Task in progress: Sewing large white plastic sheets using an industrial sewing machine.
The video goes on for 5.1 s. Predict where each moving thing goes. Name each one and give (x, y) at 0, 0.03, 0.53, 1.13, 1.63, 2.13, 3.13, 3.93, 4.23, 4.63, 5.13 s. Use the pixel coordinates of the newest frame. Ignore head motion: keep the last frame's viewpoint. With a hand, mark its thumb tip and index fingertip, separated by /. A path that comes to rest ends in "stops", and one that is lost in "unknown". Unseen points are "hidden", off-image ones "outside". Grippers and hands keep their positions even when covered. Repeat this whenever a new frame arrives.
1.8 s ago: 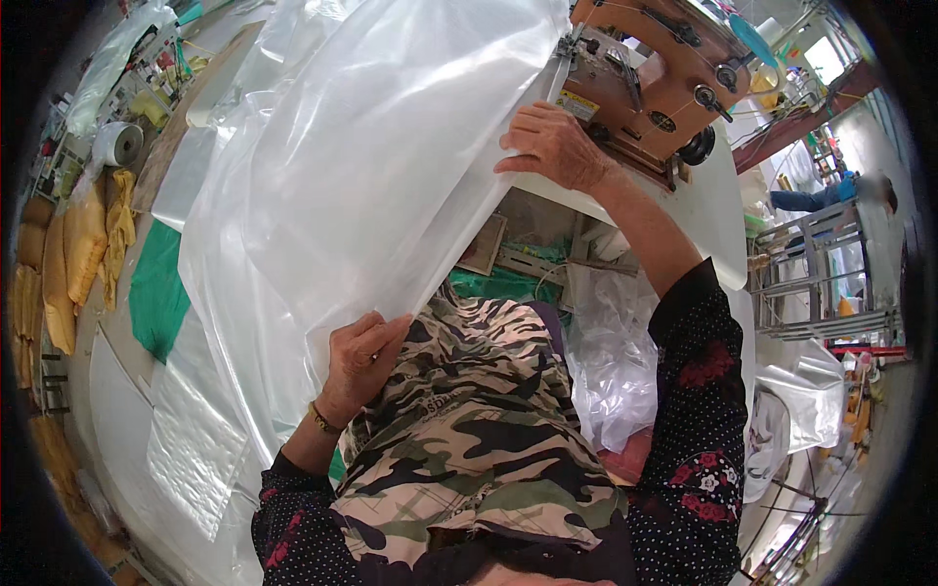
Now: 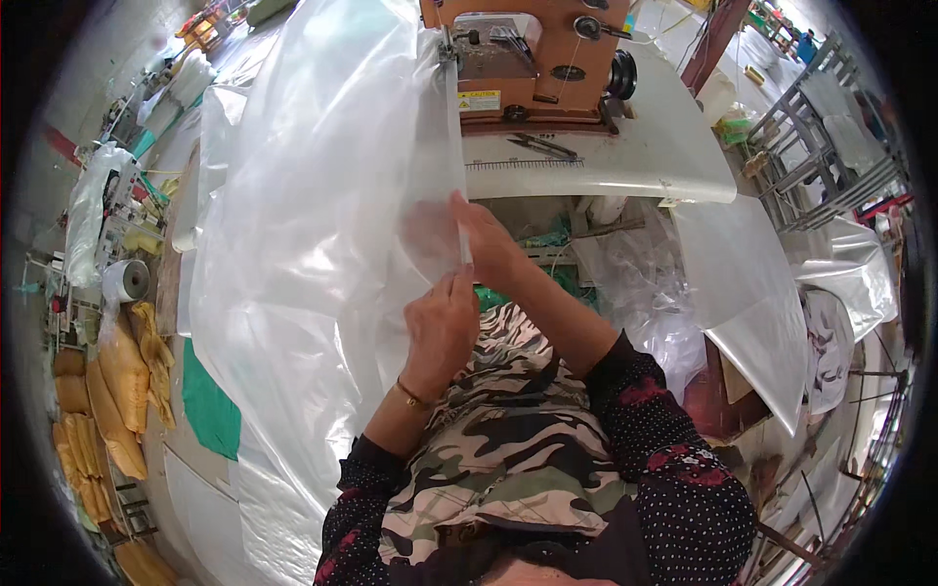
large translucent white plastic sheet: (322, 227) (325, 224) (317, 190) (305, 209) (307, 200) (305, 205) (303, 255) (298, 196) (295, 190) (289, 180) (270, 187)
left hand: (468, 294)/(468, 269) (469, 294)/(470, 271) (455, 228)/(455, 223) (447, 137)/(444, 135) (453, 101)/(445, 104) (450, 186)/(448, 165) (471, 182)/(456, 146) (426, 180)/(433, 150) (417, 160)/(426, 131) (400, 128)/(408, 101) (386, 101)/(389, 82)
right hand: (451, 190)/(427, 205) (450, 190)/(433, 205) (444, 126)/(446, 150) (462, 109)/(456, 89) (458, 104)/(448, 82) (462, 100)/(452, 82) (483, 80)/(476, 69) (458, 104)/(452, 78) stops

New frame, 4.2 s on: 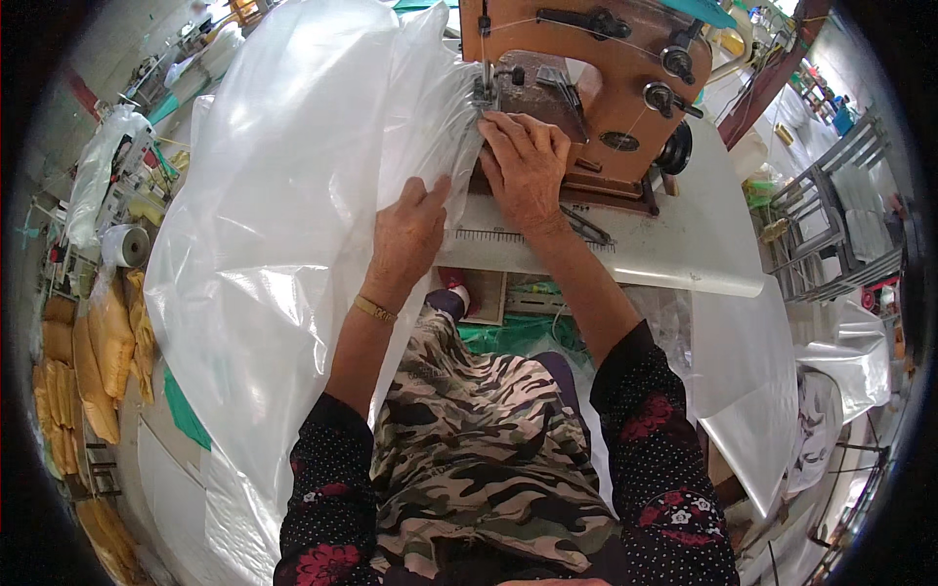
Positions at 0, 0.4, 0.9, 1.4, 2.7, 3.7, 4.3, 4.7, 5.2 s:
large translucent white plastic sheet: (293, 227) (289, 211) (269, 213) (274, 222) (274, 233) (273, 224) (263, 249) (285, 293) (274, 271)
black thread snips: (586, 226) (586, 226) (586, 226) (586, 226) (467, 90) (557, 210) (566, 202) (571, 206) (577, 213)
left hand: (435, 210)/(450, 178) (421, 167)/(435, 137) (410, 133)/(416, 110) (384, 142)/(382, 152) (374, 140)/(375, 148) (379, 144)/(377, 151) (393, 159)/(381, 157) (395, 157)/(387, 157) (424, 298)/(410, 256)
right hand: (487, 153)/(486, 122) (484, 154)/(484, 123) (485, 151)/(487, 122) (500, 165)/(505, 141) (469, 119)/(480, 95) (559, 218)/(564, 190) (569, 204)/(579, 185) (563, 201)/(568, 179) (382, 202)/(387, 151)

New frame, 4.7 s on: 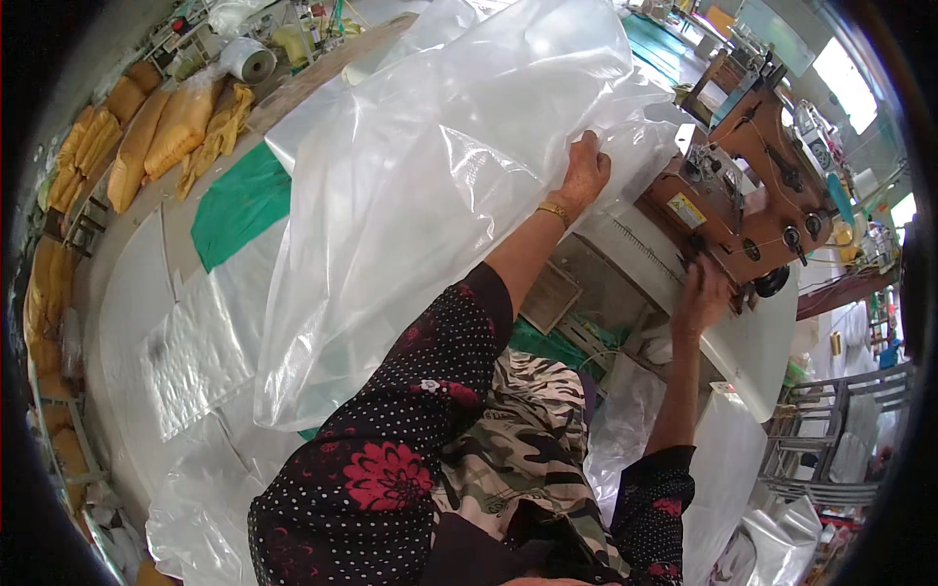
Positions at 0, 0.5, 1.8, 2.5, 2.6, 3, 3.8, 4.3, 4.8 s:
large translucent white plastic sheet: (440, 183) (464, 158) (465, 185) (327, 211) (296, 231) (66, 398) hidden hidden hidden
left hand: (602, 153)/(596, 148) (572, 261)/(583, 225) (455, 325)/(468, 299) (349, 350)/(354, 341) (326, 408)/(330, 400) (197, 503)/(199, 501) (390, 223)/(392, 217) (635, 146)/(628, 129) (684, 135)/(681, 141)
right hand: (690, 265)/(702, 253) (578, 176)/(604, 145) (427, 336)/(417, 315) (519, 342)/(517, 335) (524, 335)/(523, 329) (543, 334)/(540, 331) (692, 303)/(691, 301) (744, 308)/(733, 317) (741, 309)/(730, 323)

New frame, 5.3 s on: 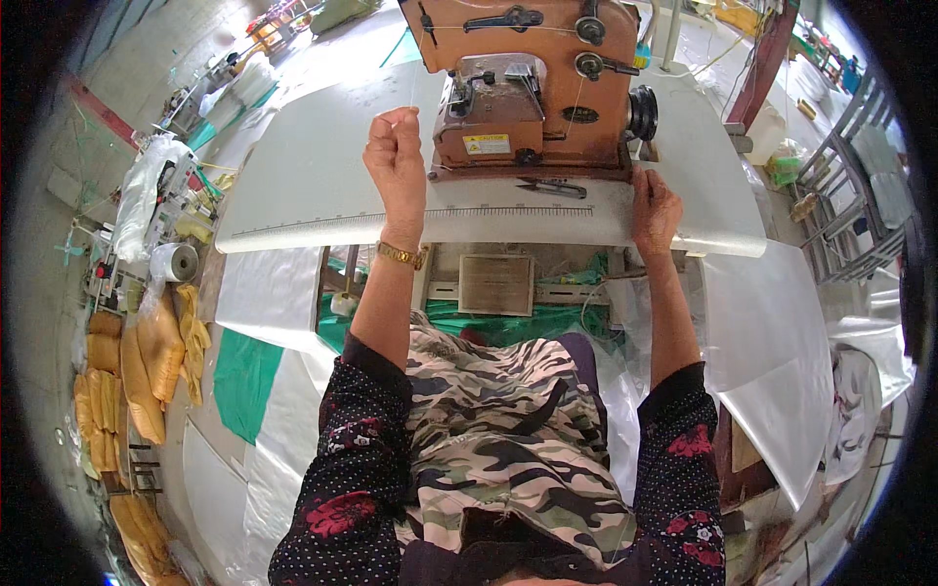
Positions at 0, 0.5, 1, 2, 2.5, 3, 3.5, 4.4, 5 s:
white sewing thread: (429, 97) (418, 122) (419, 119) (420, 127) (418, 127) (415, 126) (413, 126) (430, 125) (480, 151)
left hand: (412, 116)/(419, 119) (413, 175)/(414, 175) (415, 164)/(418, 166) (416, 168)/(419, 173) (416, 168)/(420, 173) (412, 169)/(415, 174) (411, 167)/(415, 172) (424, 176)/(427, 179) (458, 204)/(459, 188)
right hand: (637, 170)/(641, 185) (632, 166)/(638, 182) (651, 157)/(655, 165) (646, 91)/(662, 103) (652, 100)/(659, 108) (648, 88)/(659, 102) (646, 93)/(653, 106) (551, 154)/(557, 146) (492, 194)/(489, 198)

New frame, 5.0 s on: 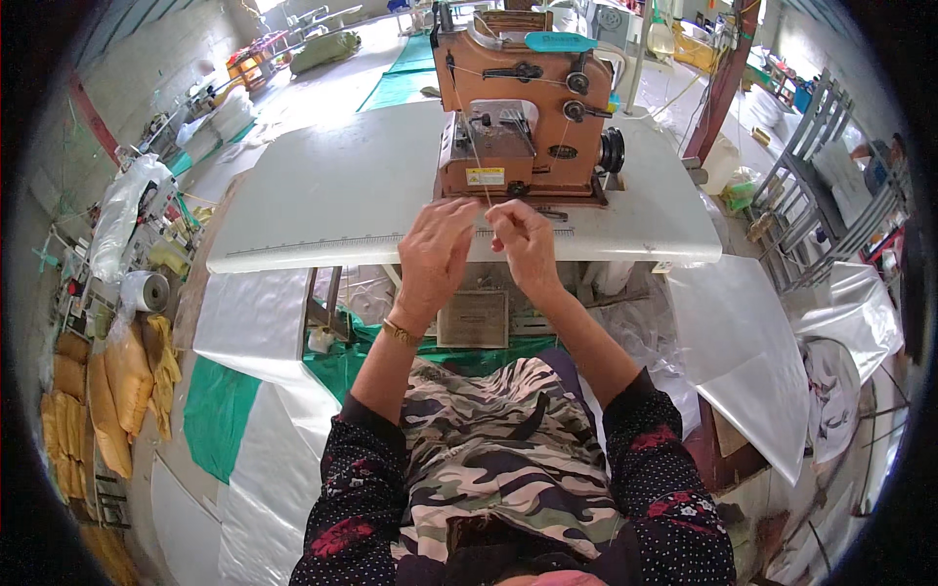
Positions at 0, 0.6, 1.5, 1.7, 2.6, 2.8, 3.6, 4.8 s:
white sewing thread: (482, 179) (506, 220) (452, 327) (457, 315) (501, 299) (507, 301) (509, 302) (495, 273)
left hand: (465, 222)/(467, 208) (478, 224)/(475, 222) (449, 339)/(450, 328) (454, 320)/(448, 308) (494, 309)/(492, 301) (493, 309)/(491, 301) (503, 318)/(501, 303) (470, 286)/(479, 279)
right hand: (490, 216)/(486, 220) (527, 233)/(532, 226) (467, 326)/(465, 319) (469, 315)/(468, 309) (513, 300)/(509, 298) (522, 293)/(515, 291) (516, 312)/(503, 298) (493, 312)/(492, 309)

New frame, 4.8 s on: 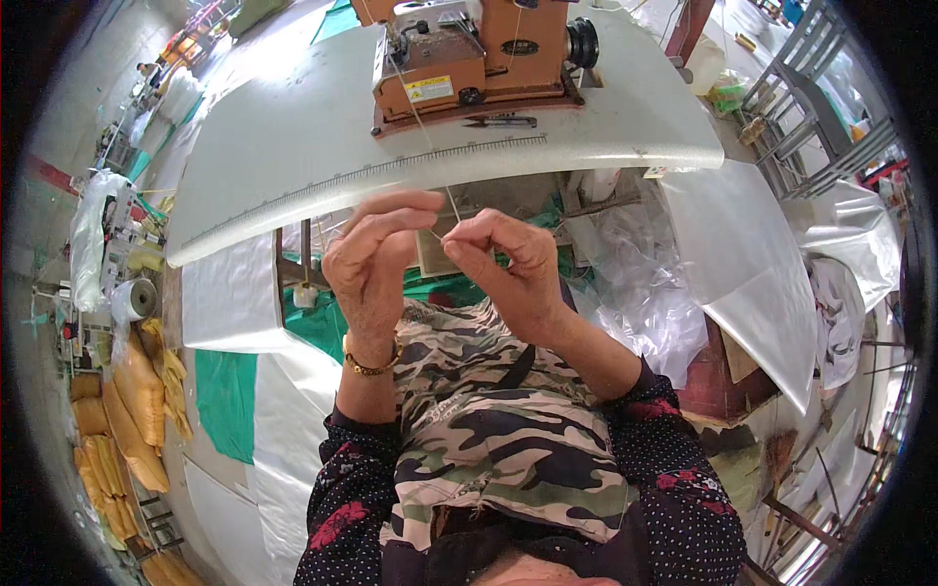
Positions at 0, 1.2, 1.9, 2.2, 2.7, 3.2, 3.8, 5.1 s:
white sewing thread: (447, 205) (371, 96) (379, 100) (385, 100) (386, 97) (388, 96) (389, 95) (383, 101)
left hand: (412, 230)/(428, 215) (354, 111)/(349, 106) (363, 115)/(354, 107) (362, 111)/(354, 106) (361, 110)/(354, 103) (362, 108)/(355, 101) (363, 107)/(357, 101) (360, 111)/(354, 109)
right hand: (453, 253)/(452, 249) (417, 51)/(419, 44) (415, 55)/(414, 46) (419, 53)/(418, 46) (419, 52)/(418, 44) (419, 50)/(421, 41) (421, 49)/(421, 41) (416, 56)/(416, 47)

